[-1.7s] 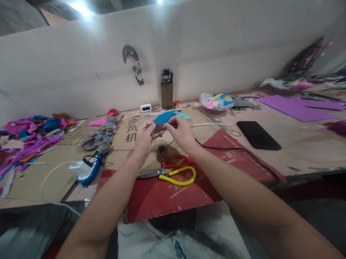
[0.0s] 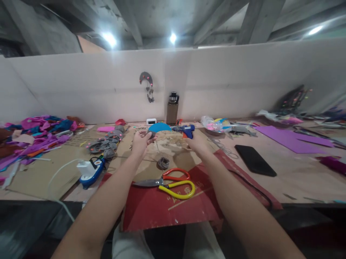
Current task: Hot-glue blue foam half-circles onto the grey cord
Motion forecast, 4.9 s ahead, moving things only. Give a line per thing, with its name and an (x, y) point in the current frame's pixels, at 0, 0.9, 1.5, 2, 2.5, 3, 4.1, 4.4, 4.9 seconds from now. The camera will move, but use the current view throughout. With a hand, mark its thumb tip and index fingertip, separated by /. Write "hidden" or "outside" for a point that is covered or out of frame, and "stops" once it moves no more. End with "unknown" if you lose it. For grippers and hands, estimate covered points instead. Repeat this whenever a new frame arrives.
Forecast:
blue foam crescent partly wrapped in grey cord: (158, 128) (158, 133) (156, 131) (156, 128) (155, 126) (158, 128) (168, 129) stops
dark blue hot glue gun: (185, 130) (174, 131) (174, 132) (174, 132) (174, 132) (180, 142) hidden hidden hidden
left hand: (152, 133)/(146, 132) (156, 134)/(150, 135) (156, 134)/(150, 134) (153, 133)/(146, 133) (149, 131)/(143, 131) (153, 131)/(150, 131) (160, 134)/(157, 135) stops
right hand: (184, 139)/(185, 136) (173, 141)/(172, 134) (173, 141)/(172, 134) (173, 141)/(173, 133) (174, 141)/(173, 133) (180, 145)/(184, 145) (168, 135)/(169, 137) stops

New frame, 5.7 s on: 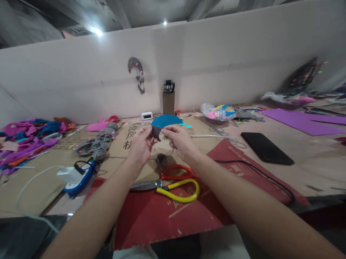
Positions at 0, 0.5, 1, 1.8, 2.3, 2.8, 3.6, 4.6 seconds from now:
blue foam crescent partly wrapped in grey cord: (164, 121) (160, 124) (153, 123) (152, 121) (137, 120) (113, 117) (134, 113) (138, 119)
dark blue hot glue gun: hidden hidden (188, 135) (188, 135) (188, 135) (183, 136) (177, 138) (167, 124)
ball of grey cord: (161, 159) (161, 159) (161, 159) (161, 159) (161, 159) (172, 156) (178, 164) (178, 164)
left hand: (152, 126)/(152, 128) (156, 129)/(157, 130) (160, 133)/(159, 136) (157, 129)/(153, 132) (141, 125)/(139, 126) (119, 121)/(118, 122) (139, 121)/(140, 123) (147, 128)/(146, 131)
right hand: (162, 130)/(164, 131) (161, 131)/(160, 131) (162, 133)/(156, 132) (163, 133)/(161, 136) (161, 137)/(159, 142) (167, 127)/(165, 130) (180, 145)/(183, 145) (166, 135)/(165, 130)

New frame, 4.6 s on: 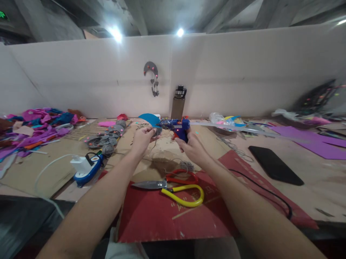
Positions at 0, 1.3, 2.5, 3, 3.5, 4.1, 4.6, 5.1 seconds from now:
blue foam crescent partly wrapped in grey cord: (151, 119) (152, 119) (148, 118) (158, 120) (162, 121) (164, 122) stops
dark blue hot glue gun: (180, 127) (179, 129) (181, 127) (186, 142) (201, 142) stops
left hand: (158, 128)/(157, 132) (158, 128)/(156, 131) (154, 126)/(153, 127) (159, 129)/(159, 129) (163, 130)/(162, 130) (167, 130)/(165, 132) stops
right hand: (176, 138)/(176, 132) (177, 138)/(177, 130) (180, 136)/(180, 128) (189, 137)/(192, 141) (167, 134)/(170, 133) (176, 130)/(177, 133) stops

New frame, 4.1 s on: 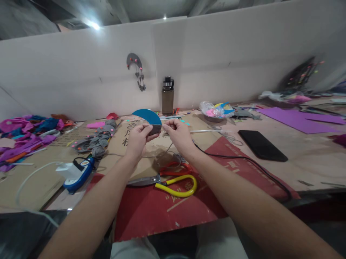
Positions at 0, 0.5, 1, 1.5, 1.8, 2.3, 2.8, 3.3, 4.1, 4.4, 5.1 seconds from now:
blue foam crescent partly wrapped in grey cord: (150, 117) (151, 118) (152, 118) (153, 119) (153, 119) (154, 119) (164, 120) (160, 119) (164, 119) stops
left hand: (154, 125)/(153, 128) (154, 127)/(153, 129) (153, 127)/(154, 127) (154, 126)/(153, 128) (155, 126)/(150, 128) (164, 132)/(155, 126) (159, 129)/(156, 128) (153, 127)/(150, 127) (155, 127)/(153, 127) (156, 127)/(154, 127) (152, 127)/(152, 125)
right hand: (164, 125)/(165, 127) (164, 124)/(165, 127) (163, 124)/(164, 128) (161, 125)/(163, 130) (161, 125)/(165, 129) (161, 126)/(163, 129) (160, 128)/(156, 129) (160, 132)/(156, 131) (166, 125)/(163, 129) stops

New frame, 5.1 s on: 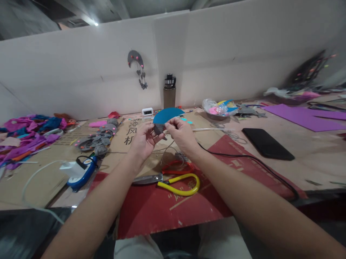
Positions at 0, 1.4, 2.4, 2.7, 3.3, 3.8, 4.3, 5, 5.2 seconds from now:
blue foam crescent partly wrapped in grey cord: (165, 116) (169, 117) (152, 119) (153, 119) (154, 119) (154, 119) (155, 119) stops
left hand: (154, 125)/(154, 123) (159, 126)/(155, 126) (158, 127)/(153, 127) (158, 127)/(154, 127) (158, 125)/(153, 127) (157, 125)/(154, 127) (157, 125)/(156, 126) (166, 131)/(160, 127) (166, 131)/(160, 129)

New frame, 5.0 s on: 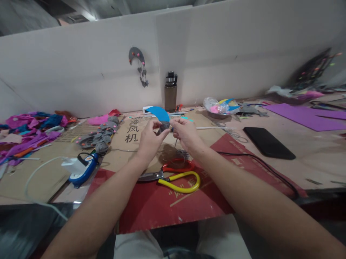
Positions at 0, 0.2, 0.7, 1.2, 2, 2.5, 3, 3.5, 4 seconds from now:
blue foam crescent partly wrapped in grey cord: (161, 115) (159, 117) (163, 116) (167, 115) stops
left hand: (167, 129)/(161, 125) (167, 129)/(162, 127) (167, 128)/(163, 125) (168, 128)/(165, 127) (162, 126)/(162, 125) (162, 123)/(158, 125) stops

